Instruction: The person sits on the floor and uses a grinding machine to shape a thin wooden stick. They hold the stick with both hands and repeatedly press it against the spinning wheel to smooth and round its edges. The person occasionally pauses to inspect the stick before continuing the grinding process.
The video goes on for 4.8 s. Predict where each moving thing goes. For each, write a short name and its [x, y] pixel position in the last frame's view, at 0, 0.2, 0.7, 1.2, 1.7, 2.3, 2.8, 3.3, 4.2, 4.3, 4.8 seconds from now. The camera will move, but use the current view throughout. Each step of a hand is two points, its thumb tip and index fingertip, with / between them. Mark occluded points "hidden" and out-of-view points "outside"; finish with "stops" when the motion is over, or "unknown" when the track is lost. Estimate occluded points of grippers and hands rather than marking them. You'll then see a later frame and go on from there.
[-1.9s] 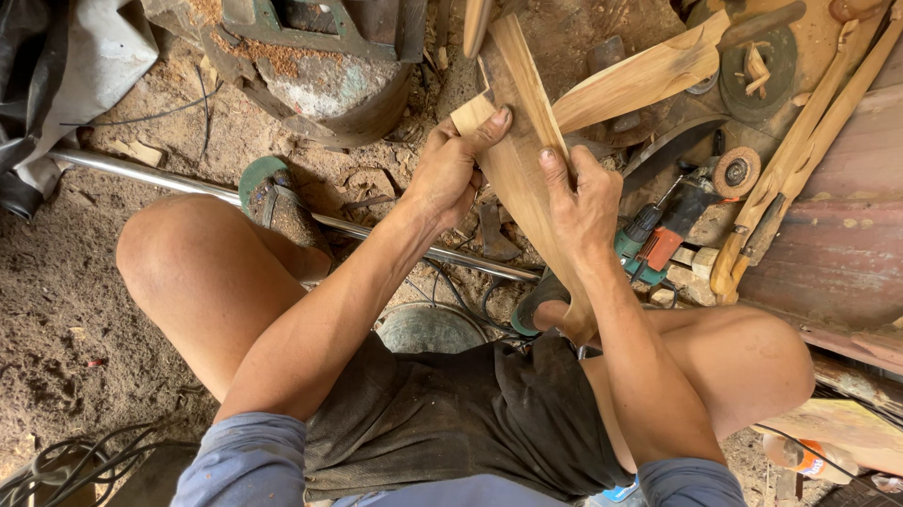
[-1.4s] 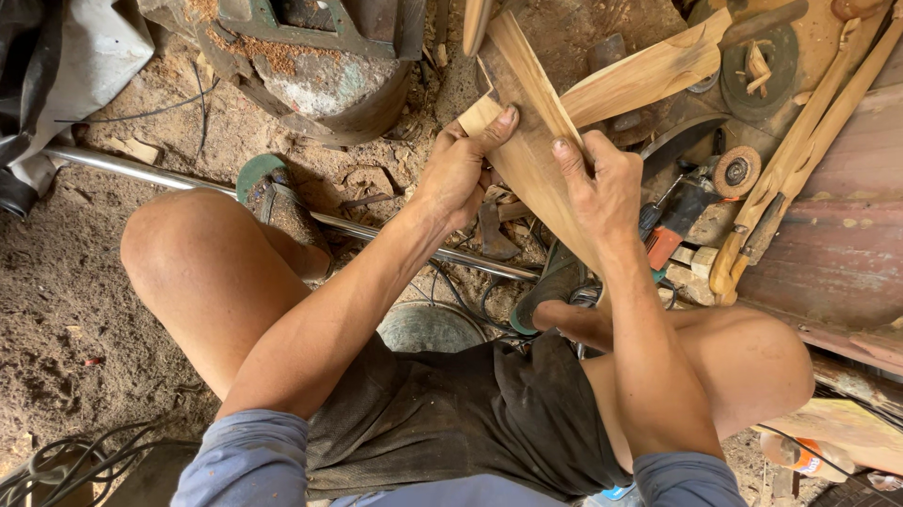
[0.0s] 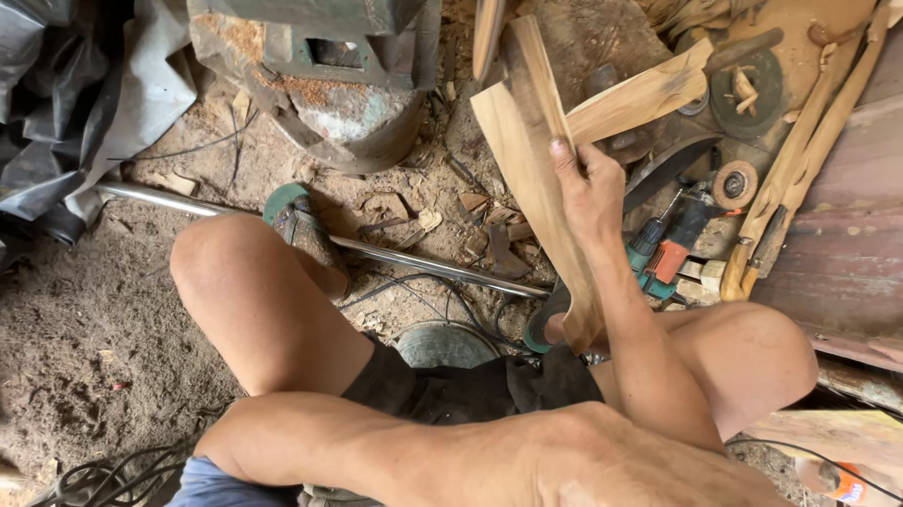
carved wooden knife sheath: [543, 176] [551, 157] [542, 179] [541, 182] [552, 193] [537, 189] [530, 177] [544, 168] [501, 132] [501, 117] [498, 102]
left hand: [633, 495]/[642, 485] [627, 501]/[636, 491] [619, 482]/[630, 480] [569, 422]/[578, 417] [687, 484]/[711, 472] [515, 144]/[509, 141] [503, 137]/[511, 139] [513, 142]/[525, 144] [502, 158]/[484, 130] [510, 146]/[480, 96] [518, 78]/[488, 66]
right hand: [556, 147]/[560, 171] [559, 139]/[563, 158] [538, 160]/[555, 178] [543, 151]/[559, 169] [545, 167]/[552, 180] [535, 159]/[557, 185] [531, 161]/[554, 189] [547, 158]/[578, 182] [472, 171]/[492, 144] [480, 150]/[493, 129] [519, 92]/[498, 84]

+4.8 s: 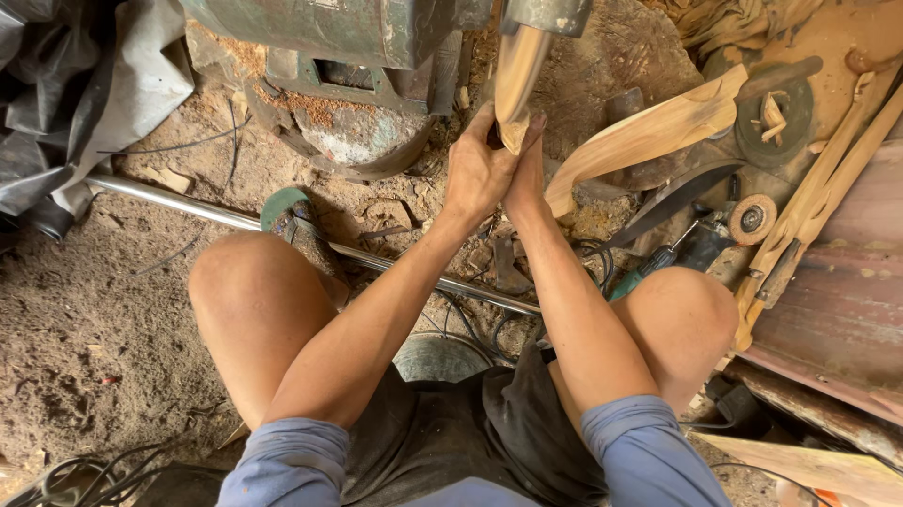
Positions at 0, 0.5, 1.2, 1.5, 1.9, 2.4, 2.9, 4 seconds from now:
left hand: [542, 126]/[507, 99] [529, 114]/[509, 96] [526, 127]/[486, 90] [532, 117]/[499, 86] [534, 108]/[509, 83] [533, 108]/[510, 86] [528, 126]/[491, 90] [527, 116]/[497, 93]

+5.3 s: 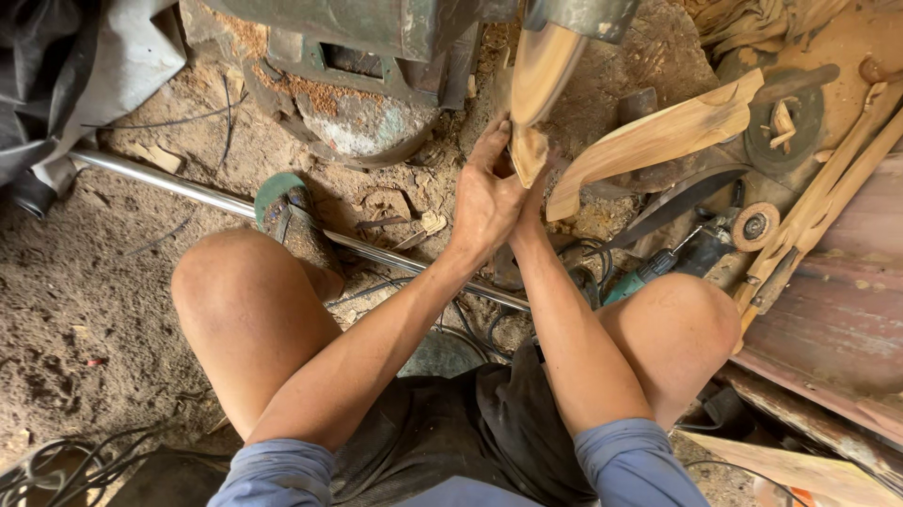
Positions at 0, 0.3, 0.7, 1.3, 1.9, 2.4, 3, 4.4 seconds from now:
carved wooden knife sheath: [528, 152] [520, 144] [518, 140] [520, 129] [517, 137] [522, 164] [524, 156] [521, 144]
left hand: [546, 160]/[511, 125] [543, 139]/[519, 111] [545, 124]/[525, 100] [547, 112]/[519, 86] [542, 129]/[519, 113] [542, 173]/[519, 147] [546, 156]/[511, 135] [538, 146]/[516, 128]
right hand: [561, 149]/[504, 133] [536, 133]/[504, 123] [541, 128]/[518, 119] [551, 114]/[516, 101] [539, 126]/[509, 119] [548, 162]/[499, 143] [549, 155]/[504, 139] [546, 138]/[506, 129]

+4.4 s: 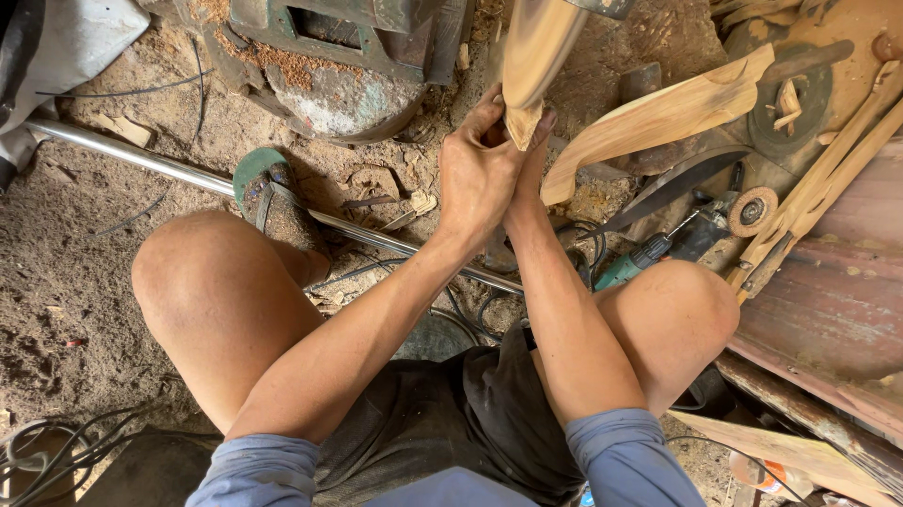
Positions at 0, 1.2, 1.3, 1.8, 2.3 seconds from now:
carved wooden knife sheath: [522, 123] [541, 124] [537, 131] [578, 213] [526, 180]
left hand: [541, 126]/[517, 105] [553, 207]/[531, 160] [546, 222]/[530, 176] [532, 258]/[527, 219] [511, 182]/[517, 171]
right hand: [547, 116]/[506, 105] [520, 164]/[531, 144] [530, 170]/[536, 161] [600, 212]/[584, 206] [616, 181]/[606, 184]

